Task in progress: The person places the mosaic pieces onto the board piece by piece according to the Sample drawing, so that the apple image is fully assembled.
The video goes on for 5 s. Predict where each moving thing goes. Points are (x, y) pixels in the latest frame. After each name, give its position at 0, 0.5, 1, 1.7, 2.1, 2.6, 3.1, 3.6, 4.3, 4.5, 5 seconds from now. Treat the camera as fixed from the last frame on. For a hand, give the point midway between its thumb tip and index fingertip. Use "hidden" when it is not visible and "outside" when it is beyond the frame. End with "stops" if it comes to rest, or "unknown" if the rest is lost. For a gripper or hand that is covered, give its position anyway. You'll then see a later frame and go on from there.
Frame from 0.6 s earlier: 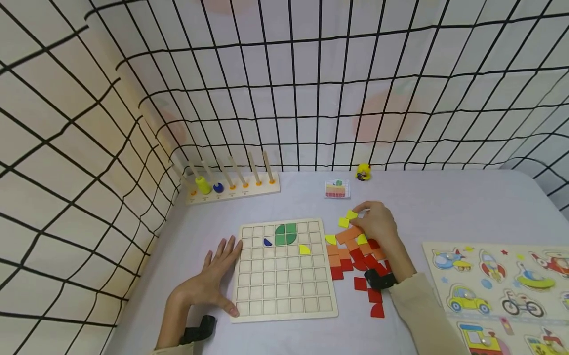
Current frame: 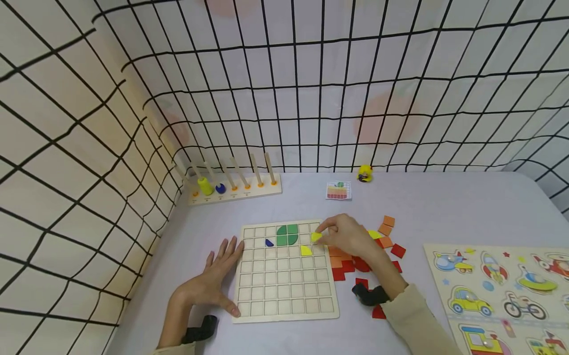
yellow square tile: (317, 237) (298, 250) stops
yellow quarter-circle tile: (363, 241) (363, 241) (363, 241) (363, 241) (362, 240) (364, 239) (365, 239) (365, 232) (287, 250) (284, 252) (283, 252)
right hand: (320, 237) (302, 250) (299, 251) (355, 233) (369, 238) (369, 241) (369, 240) (369, 233) (293, 251) (288, 253) (287, 253)

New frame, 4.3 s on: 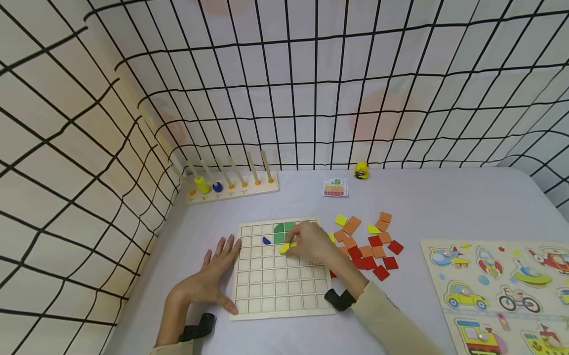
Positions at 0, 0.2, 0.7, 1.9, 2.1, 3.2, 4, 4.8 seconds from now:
yellow quarter-circle tile: (373, 230) (373, 230) (373, 230) hidden hidden (364, 226) (348, 224) (267, 248)
right hand: (290, 248) (286, 251) (284, 251) (348, 222) (352, 221) (368, 227) (350, 223) (270, 250)

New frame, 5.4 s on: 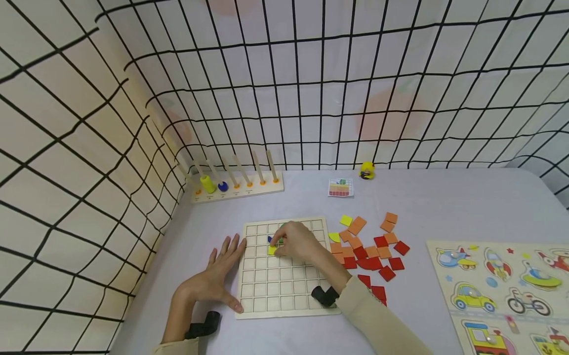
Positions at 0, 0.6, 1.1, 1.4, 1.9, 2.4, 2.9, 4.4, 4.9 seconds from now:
yellow square tile: (347, 220) (347, 220) (347, 220) (346, 221) (340, 224) (276, 247) (262, 250) stops
right hand: (277, 250) (279, 247) (342, 221) (352, 223) (345, 225) (283, 247) (268, 250) (341, 237) (342, 230)

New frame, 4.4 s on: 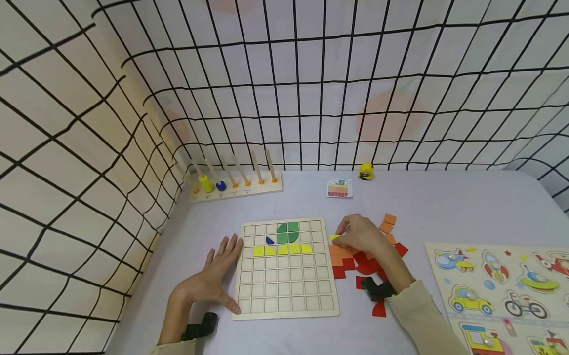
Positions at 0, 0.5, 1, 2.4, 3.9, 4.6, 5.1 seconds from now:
yellow quarter-circle tile: (334, 238) (339, 234) (338, 235) (250, 252) stops
right hand: (339, 238) (341, 231) (340, 234) (256, 252) (359, 219) (359, 225) (363, 220)

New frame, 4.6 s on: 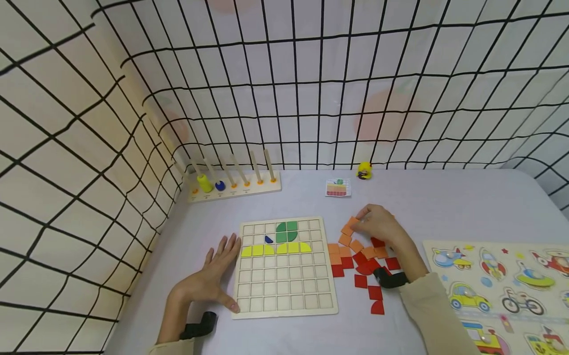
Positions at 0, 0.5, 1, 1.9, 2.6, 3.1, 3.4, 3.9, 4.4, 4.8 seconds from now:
orange square tile: (354, 222) (356, 221) (358, 223) (312, 259) (306, 258) stops
orange square tile: (348, 230) (348, 230) (348, 230) (348, 230) (348, 230) (348, 230) (348, 230) (348, 232) (349, 230) (314, 245)
right hand: (358, 224) (361, 219) (363, 225) (316, 258) (310, 258) (325, 237) (352, 225) (351, 230) (354, 231) (318, 245)

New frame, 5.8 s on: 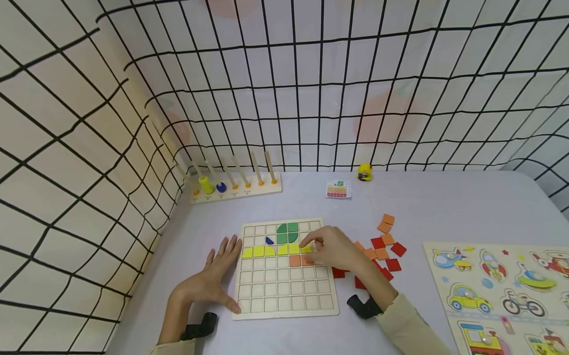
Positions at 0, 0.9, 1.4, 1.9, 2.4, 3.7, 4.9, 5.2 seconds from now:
orange square tile: (345, 242) (347, 242) (344, 239) (292, 260) (287, 261) (282, 262) stops
right hand: (306, 252) (350, 242) (349, 239) (298, 261) (291, 262) (356, 240) stops

